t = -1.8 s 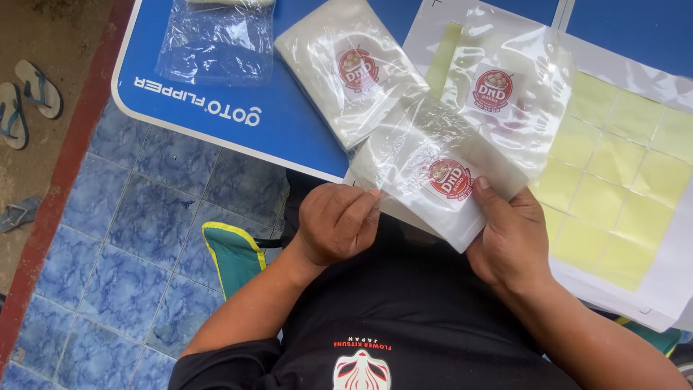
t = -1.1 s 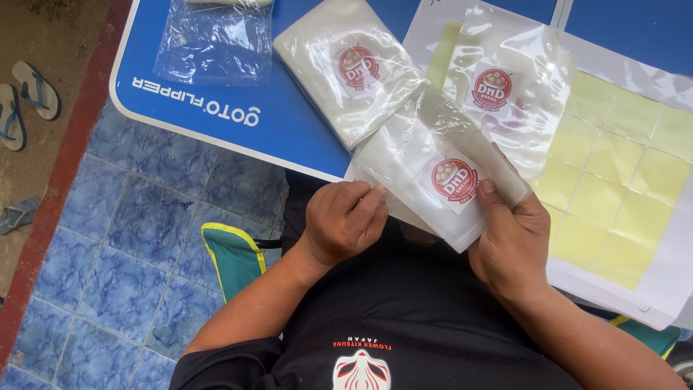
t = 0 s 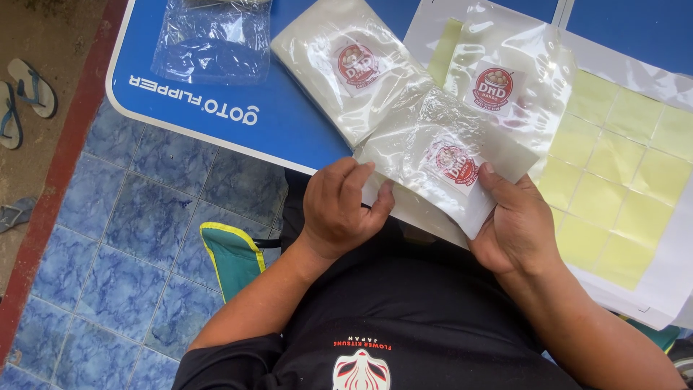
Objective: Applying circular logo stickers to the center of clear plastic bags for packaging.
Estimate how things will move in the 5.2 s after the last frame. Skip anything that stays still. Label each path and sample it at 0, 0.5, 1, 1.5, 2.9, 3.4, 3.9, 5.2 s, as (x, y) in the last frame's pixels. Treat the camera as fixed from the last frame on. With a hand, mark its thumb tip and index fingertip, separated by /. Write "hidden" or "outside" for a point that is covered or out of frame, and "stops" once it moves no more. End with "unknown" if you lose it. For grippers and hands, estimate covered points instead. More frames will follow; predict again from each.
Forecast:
thin stack of clear bags with red logo stickers: (446, 163) (447, 163) (450, 163) (450, 163) (445, 167) (439, 164) (452, 161) (491, 210)
left hand: (387, 180)/(370, 167) (389, 185)/(389, 188) (399, 187)/(378, 178) (372, 171)/(359, 148) (353, 160)/(362, 160) (362, 164)/(372, 168) (387, 171)/(378, 159) (413, 167)/(432, 163)
right hand: (479, 166)/(481, 145) (484, 166)/(484, 149) (485, 172)/(487, 147) (487, 172)/(486, 146) (473, 180)/(475, 154) (469, 173)/(471, 149) (488, 170)/(493, 146) (536, 200)/(529, 175)

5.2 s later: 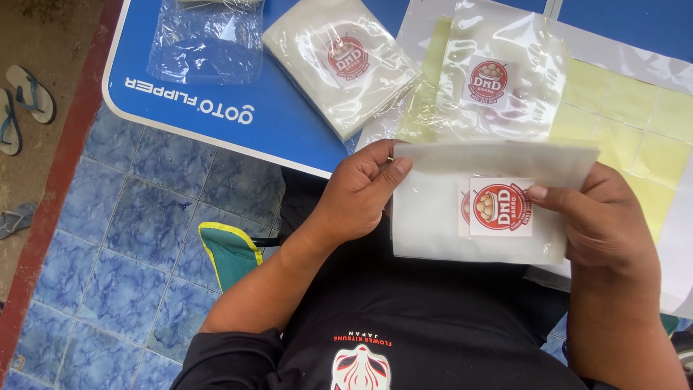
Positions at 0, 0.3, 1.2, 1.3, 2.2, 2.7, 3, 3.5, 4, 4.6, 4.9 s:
thin stack of clear bags with red logo stickers: (487, 203) (477, 167) (435, 207) (436, 207) (449, 212) (440, 191) (438, 180) (515, 188) (508, 223) (461, 199) (446, 190)
left hand: (408, 161)/(427, 156) (377, 149)/(407, 131) (408, 166)/(414, 141) (417, 169)/(420, 144) (419, 169)/(440, 163) (414, 162)/(427, 143) (411, 159)/(423, 144) (434, 200)/(409, 158) (408, 161)/(400, 157) (419, 172)/(417, 157) (409, 173)/(418, 158)
right hand: (532, 192)/(525, 167) (528, 165)/(531, 133) (480, 186)/(455, 147) (468, 179)/(450, 150) (490, 155)/(479, 176) (475, 187)/(454, 173) (466, 200)/(446, 178) (547, 206)/(530, 193) (539, 234)/(522, 224) (482, 209)/(464, 193) (460, 200)/(445, 193)

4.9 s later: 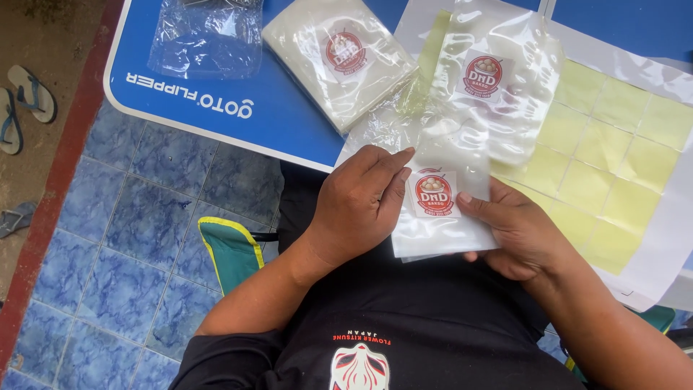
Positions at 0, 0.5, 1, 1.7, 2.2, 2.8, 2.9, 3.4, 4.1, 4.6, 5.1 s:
thin stack of clear bags with red logo stickers: (440, 186) (424, 189) (417, 178) (411, 171) (405, 181) (403, 172) (404, 172) (416, 177) (401, 172) (396, 163) (393, 160)
left hand: (403, 168)/(411, 154) (407, 180)/(414, 166) (403, 179)/(411, 168) (401, 181)/(415, 168) (372, 159)/(368, 145) (405, 195)/(404, 176) (406, 193)/(404, 177) (343, 149)/(341, 144) (409, 196)/(392, 162) (414, 189)/(406, 166) (417, 185)/(405, 165)
right hand: (454, 195)/(439, 189) (435, 199)/(422, 182) (432, 186)/(420, 167) (429, 175)/(419, 158) (421, 185)/(410, 165) (417, 176)/(406, 154) (421, 178)/(408, 157) (437, 185)/(426, 160) (417, 175)/(407, 152) (412, 166)/(400, 152) (413, 172)/(399, 151)

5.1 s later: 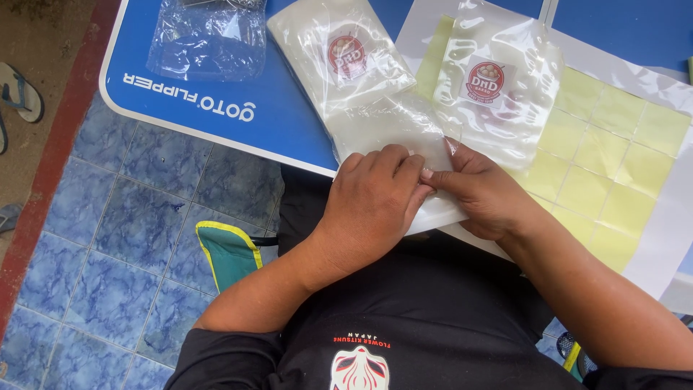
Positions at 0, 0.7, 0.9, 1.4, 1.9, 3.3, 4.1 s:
thin stack of clear bags with red logo stickers: (401, 163) (405, 161) (400, 157) (396, 150) (394, 150) (387, 154) (381, 149)
left hand: (425, 188)/(413, 167) (407, 168)/(411, 162) (405, 165)/(411, 161) (409, 172)/(416, 166) (401, 175)/(415, 168) (419, 155)/(426, 144) (417, 158)/(424, 149)
right hand: (420, 174)/(406, 153) (446, 153)/(415, 131) (449, 146)/(417, 125) (480, 105)/(414, 78) (497, 87)/(396, 67) (406, 158)/(393, 107) (410, 148)/(404, 144)

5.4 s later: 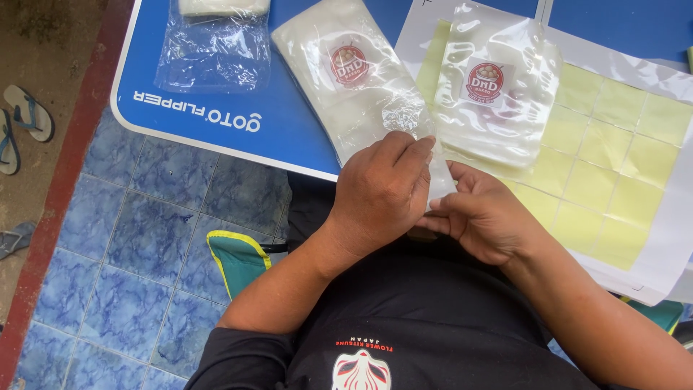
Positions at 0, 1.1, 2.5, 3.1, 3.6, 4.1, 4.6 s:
thin stack of clear bags with red logo stickers: (390, 146) (376, 119) (359, 81) hidden hidden hidden hidden
left hand: (421, 156)/(426, 146) (425, 166)/(436, 151) (384, 114)/(388, 95) (326, 11)/outside (342, 44)/(320, 0) (406, 112)/(408, 57) (403, 111)/(380, 39)
right hand: (430, 199)/(418, 175) (413, 172)/(421, 174) (411, 144)/(397, 137) (380, 177)/(377, 133) (380, 175)/(388, 127) (390, 229)/(394, 198) (389, 151)/(398, 114)

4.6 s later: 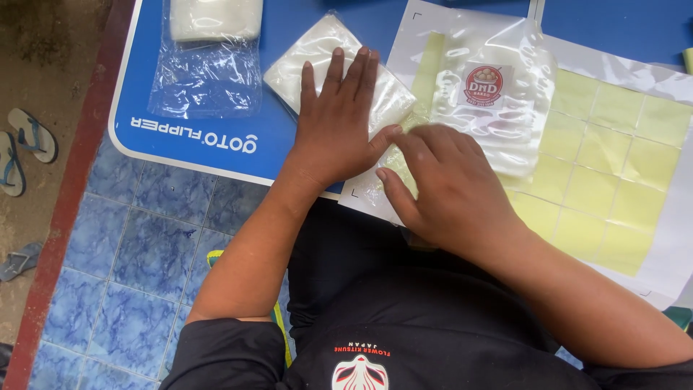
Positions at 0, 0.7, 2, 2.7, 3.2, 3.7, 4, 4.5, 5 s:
thick stack of logo bags in a clear wrapper: (340, 87) (336, 90) (317, 77) (315, 88) (320, 87) (332, 116) (332, 117) (336, 115) (337, 95)
left hand: (398, 126)/(371, 57) (363, 96)/(351, 52) (263, 76)/(233, 41) (261, 87)/(253, 66) (289, 93)/(272, 62) (280, 89)/(260, 52) (294, 114)/(283, 74) (317, 148)/(311, 106) (319, 131)/(308, 91)
right hand: (384, 171)/(391, 134) (356, 169)/(365, 120) (399, 93)/(409, 47) (382, 87)/(398, 56) (385, 92)/(405, 85) (390, 133)/(410, 79) (385, 202)/(397, 94) (426, 159)/(401, 154) (400, 51)/(389, 50)

